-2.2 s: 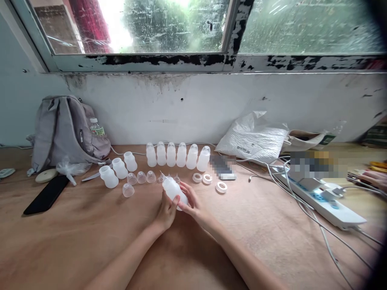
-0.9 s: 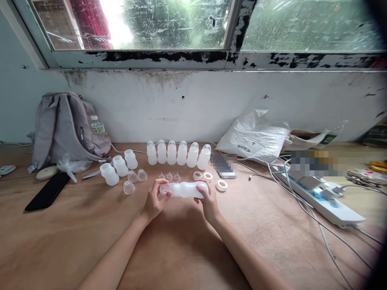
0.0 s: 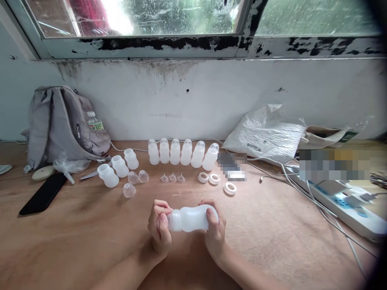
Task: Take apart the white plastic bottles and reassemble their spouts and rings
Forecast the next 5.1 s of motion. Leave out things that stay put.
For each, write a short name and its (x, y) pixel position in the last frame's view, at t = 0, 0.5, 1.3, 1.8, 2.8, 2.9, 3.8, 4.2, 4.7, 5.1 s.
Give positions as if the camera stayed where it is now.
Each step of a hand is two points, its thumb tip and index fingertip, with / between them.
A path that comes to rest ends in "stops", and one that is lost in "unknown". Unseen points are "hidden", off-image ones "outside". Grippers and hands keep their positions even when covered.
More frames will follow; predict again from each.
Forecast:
white plastic bottle with spout: (193, 218) (192, 214) (143, 167) (142, 157) (144, 159) (142, 155) stops
clear dome cap: (167, 221) (167, 212) (132, 155) (139, 145) stops
white plastic ring: (204, 177) (204, 177) (204, 177) (204, 177) (204, 177) (204, 177) (202, 184) (197, 189) (185, 191) (181, 191)
clear spout: (164, 178) (164, 178) (164, 178) (164, 178) (164, 178) (164, 178) (164, 180) (172, 183) (184, 187) (181, 190)
left hand: (162, 213)/(170, 217) (161, 203)/(169, 205) (140, 154)/(138, 149) (143, 146)/(142, 141) (147, 149)/(149, 146) (157, 164)/(159, 160) (166, 190)/(167, 179) (183, 208)/(190, 196) (179, 204)/(183, 191) (171, 195)/(176, 188)
right hand: (209, 208)/(200, 209) (203, 206)/(198, 203) (198, 193)/(197, 190) (198, 191)/(196, 190) (197, 191)/(195, 189) (196, 192)/(194, 190) (201, 187)/(201, 185) (196, 192)/(196, 188) (188, 197)/(187, 184) (183, 197)/(180, 185)

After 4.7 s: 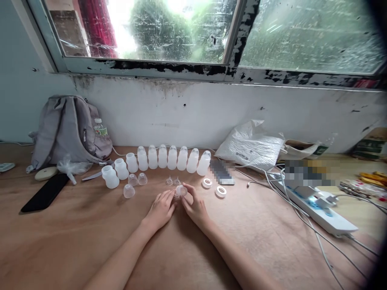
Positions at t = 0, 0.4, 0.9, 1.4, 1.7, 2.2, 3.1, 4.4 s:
clear spout: (180, 188) (177, 191) (179, 193) (177, 197) (179, 197) (178, 197) (177, 193) (183, 187)
left hand: (175, 203)/(179, 192) (168, 195)/(172, 189) (176, 199)/(181, 191) (175, 198)/(180, 193) (175, 200)/(179, 194) (175, 202)/(178, 197) (176, 196)/(177, 191) (133, 159)/(131, 155)
right hand: (183, 196)/(183, 185) (179, 197)/(176, 186) (179, 199)/(176, 186) (179, 197)/(179, 196) (180, 197)/(181, 196) (181, 198)/(180, 195) (178, 197)/(176, 191) (181, 193)/(183, 186)

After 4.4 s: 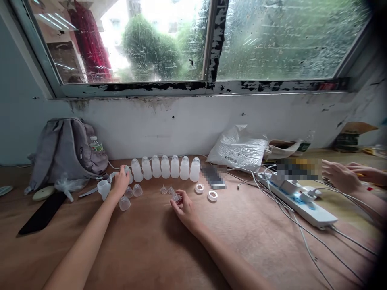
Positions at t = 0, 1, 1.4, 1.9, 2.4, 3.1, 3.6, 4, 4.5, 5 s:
white plastic bottle: (128, 175) (169, 206) (167, 217) (160, 219) (163, 220) (164, 222) (160, 222) stops
white plastic ring: (177, 197) (176, 193) (172, 196) (172, 201) (173, 199) (175, 204) (174, 203) (174, 204) stops
clear spout: (175, 195) (177, 190) (174, 191) (175, 195) (175, 193) (179, 199) (177, 199) (177, 200) stops
left hand: (128, 172)/(125, 168) (177, 213)/(169, 197) (170, 209)/(176, 215) (160, 205)/(168, 223) (164, 207)/(176, 219) (167, 212)/(176, 226) (161, 208)/(174, 226) (162, 210)/(174, 226) stops
right hand: (173, 201)/(175, 194) (177, 195)/(179, 188) (175, 198)/(173, 192) (178, 205)/(170, 194) (177, 202)/(170, 194) (176, 204)/(178, 204) (177, 207)/(171, 198) (179, 202)/(176, 197) (178, 198)/(183, 207) (178, 197)/(180, 205)

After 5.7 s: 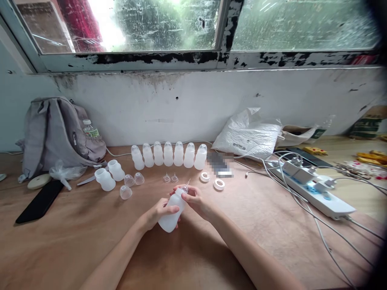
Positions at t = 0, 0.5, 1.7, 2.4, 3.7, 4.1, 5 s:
white plastic bottle: (172, 212) (165, 190) (172, 182) (188, 178) (179, 187) (182, 189) (182, 198)
white plastic ring: (181, 193) (158, 183) (162, 177) (173, 176) hidden hidden hidden
clear spout: (186, 187) (155, 177) (158, 175) (167, 176) hidden hidden hidden
clear dome cap: (138, 178) (138, 178) hidden (156, 180) (158, 188) (161, 190) (162, 197)
left hand: (179, 208)/(180, 212) (170, 196)/(167, 186) (148, 184)/(146, 172) (156, 185)/(153, 176) (160, 184)/(163, 182) (164, 186)/(166, 184) (162, 192)/(164, 193)
right hand: (182, 195)/(175, 189) (175, 198)/(171, 184) (175, 190)/(178, 179) (195, 176)/(194, 178) (192, 186)/(191, 180) (194, 183)/(195, 185) (196, 188)/(189, 192)

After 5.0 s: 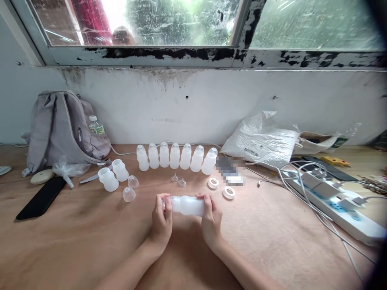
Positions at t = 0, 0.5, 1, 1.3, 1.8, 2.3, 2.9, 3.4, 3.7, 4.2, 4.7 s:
white plastic bottle: (189, 205) (188, 208) (181, 194) (178, 194) (131, 157) (131, 163) stops
clear dome cap: (167, 203) (168, 204) (164, 188) (160, 185) (122, 143) (126, 151) stops
clear dome cap: (129, 194) (129, 194) (129, 194) (129, 194) (129, 194) (129, 194) (132, 194) (135, 194) (160, 189) (154, 186) (154, 186)
clear spout: (182, 182) (182, 182) (182, 182) (182, 182) (182, 182) (182, 182) (182, 182) (181, 183) (177, 189) (173, 192) (173, 191)
left hand: (168, 198)/(170, 198) (167, 200)/(169, 199) (169, 184)/(169, 181) (164, 185)/(162, 176) (129, 144)/(127, 138) (130, 153)/(128, 148) (137, 179)/(139, 168) (138, 196)/(136, 186) (163, 189)/(157, 178) (157, 187)/(154, 177) (175, 201)/(179, 196)
right hand: (206, 195)/(198, 199) (206, 201)/(198, 203) (195, 191)/(188, 190) (188, 202)/(186, 193) (187, 199)/(183, 194) (186, 198)/(183, 195) (182, 199)/(179, 190) (176, 198)/(178, 185) (178, 201)/(177, 194) (178, 208)/(172, 196) (203, 189)/(202, 181)

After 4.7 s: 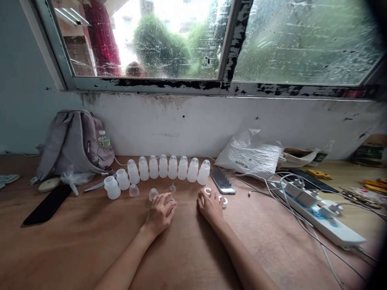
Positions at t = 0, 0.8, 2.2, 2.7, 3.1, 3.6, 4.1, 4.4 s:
clear spout: (171, 199) (177, 208) (175, 205) (179, 213) (180, 214) (182, 214) (182, 211) (182, 201)
white plastic ring: (207, 192) (177, 208) (175, 204) (179, 211) (180, 212) (182, 213) (182, 209) (182, 204)
left hand: (172, 208)/(176, 204) (166, 206)/(171, 207) (173, 205)/(176, 198) (179, 211)/(181, 206) (180, 217)/(181, 208) (182, 216)/(182, 207) (181, 215)/(181, 205) (157, 194)/(154, 184)
right hand: (199, 199)/(198, 192) (183, 216)/(174, 216) (180, 211)/(173, 201) (180, 210)/(178, 206) (182, 213)/(182, 212) (185, 212)/(187, 211) (184, 210)/(185, 209) (186, 203)/(187, 204)

